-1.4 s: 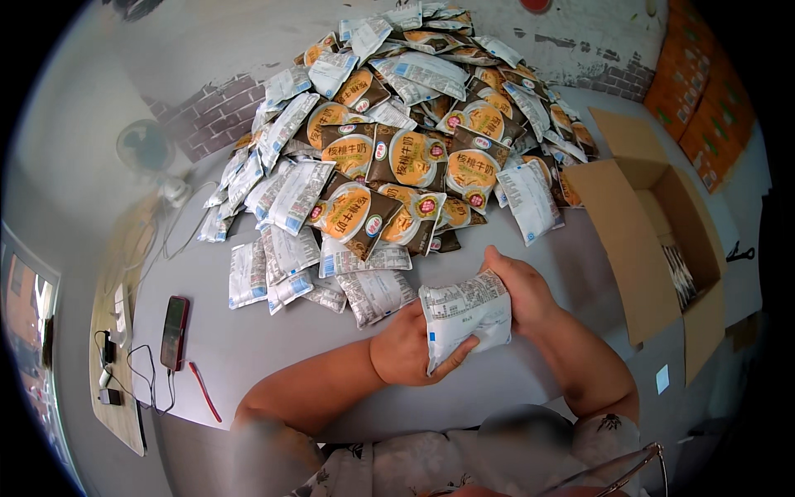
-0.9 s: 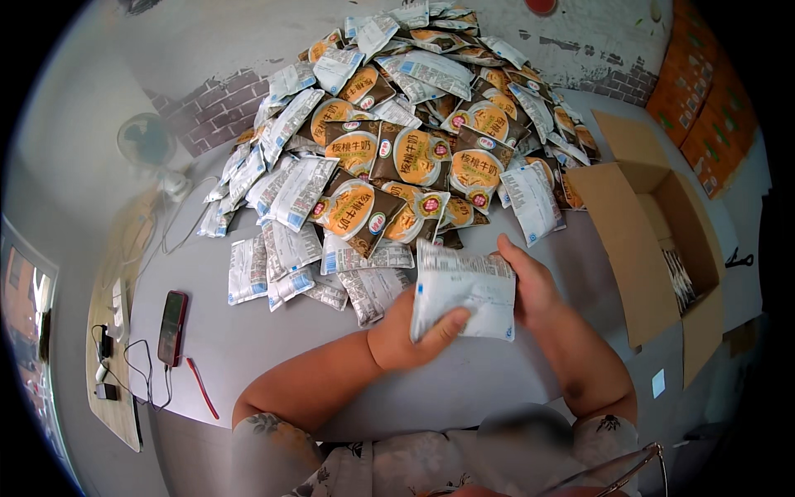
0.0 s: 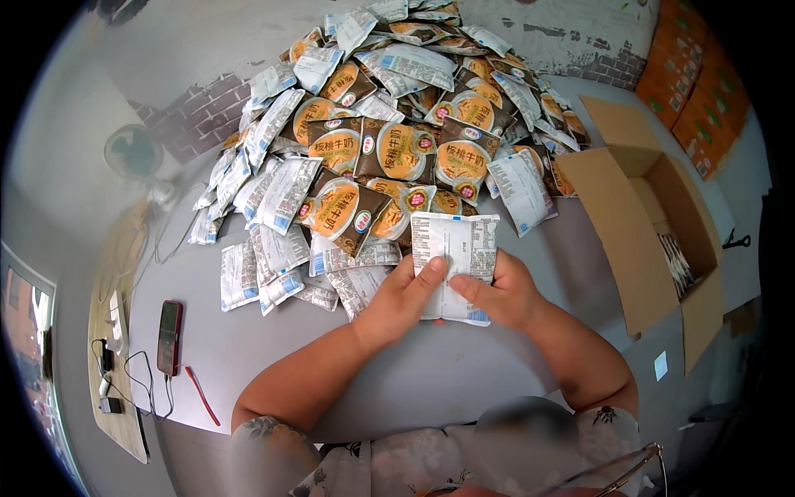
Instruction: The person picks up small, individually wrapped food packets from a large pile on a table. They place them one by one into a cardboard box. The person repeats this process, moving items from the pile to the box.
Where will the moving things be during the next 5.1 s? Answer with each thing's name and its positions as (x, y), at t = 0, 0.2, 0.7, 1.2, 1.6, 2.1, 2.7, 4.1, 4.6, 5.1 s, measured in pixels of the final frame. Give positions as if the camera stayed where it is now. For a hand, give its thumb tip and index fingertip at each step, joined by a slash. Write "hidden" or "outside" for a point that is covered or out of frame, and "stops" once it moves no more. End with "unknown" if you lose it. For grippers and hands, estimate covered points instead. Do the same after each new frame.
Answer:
brown and white walnut milk packet: (453, 267) (459, 275) (466, 276) (465, 280) (456, 279) (432, 286) (424, 279) (682, 212) hidden hidden
left hand: (440, 262)/(452, 264) (445, 274)/(451, 270) (454, 279)/(464, 275) (463, 304)/(463, 290) (440, 275)/(453, 264) (411, 265)/(427, 259) (383, 250)/(414, 240) (445, 300)/(437, 295) stops
right hand: (460, 278)/(449, 259) (464, 265)/(449, 260) (472, 265)/(451, 260) (469, 274)/(453, 266) (459, 280)/(444, 267) (440, 289)/(433, 269) (435, 281)/(429, 262) (691, 222)/(691, 219) (676, 245)/(679, 244) (675, 252)/(679, 253)

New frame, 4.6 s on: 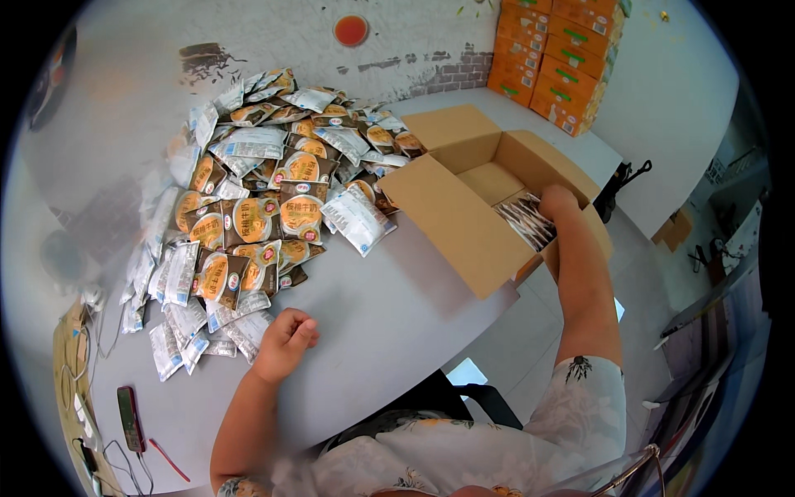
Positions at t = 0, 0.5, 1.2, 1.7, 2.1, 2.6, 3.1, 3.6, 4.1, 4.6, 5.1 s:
brown and white walnut milk packet: (219, 277) (219, 277) (219, 277) (219, 277) (218, 285) (297, 245) (275, 298) (288, 307) (291, 316) stops
left hand: (312, 323)/(308, 324) (314, 325)/(311, 327) (327, 324)/(321, 322) (328, 325)/(329, 311) (331, 328)/(333, 316) (297, 298)/(305, 285) (263, 296)/(291, 287) (263, 298)/(283, 291) (276, 306)/(291, 294) (291, 321)/(292, 307) (277, 308)/(291, 298)
right hand: (542, 204)/(547, 202) (544, 210)/(552, 209) (369, 192)/(366, 180) (232, 318)/(212, 282) (237, 317)/(219, 288) (316, 232)/(306, 224) (294, 314)/(285, 296) (285, 308)/(296, 295) (284, 308)/(287, 294) (299, 280)/(287, 294) (287, 304)/(288, 291)

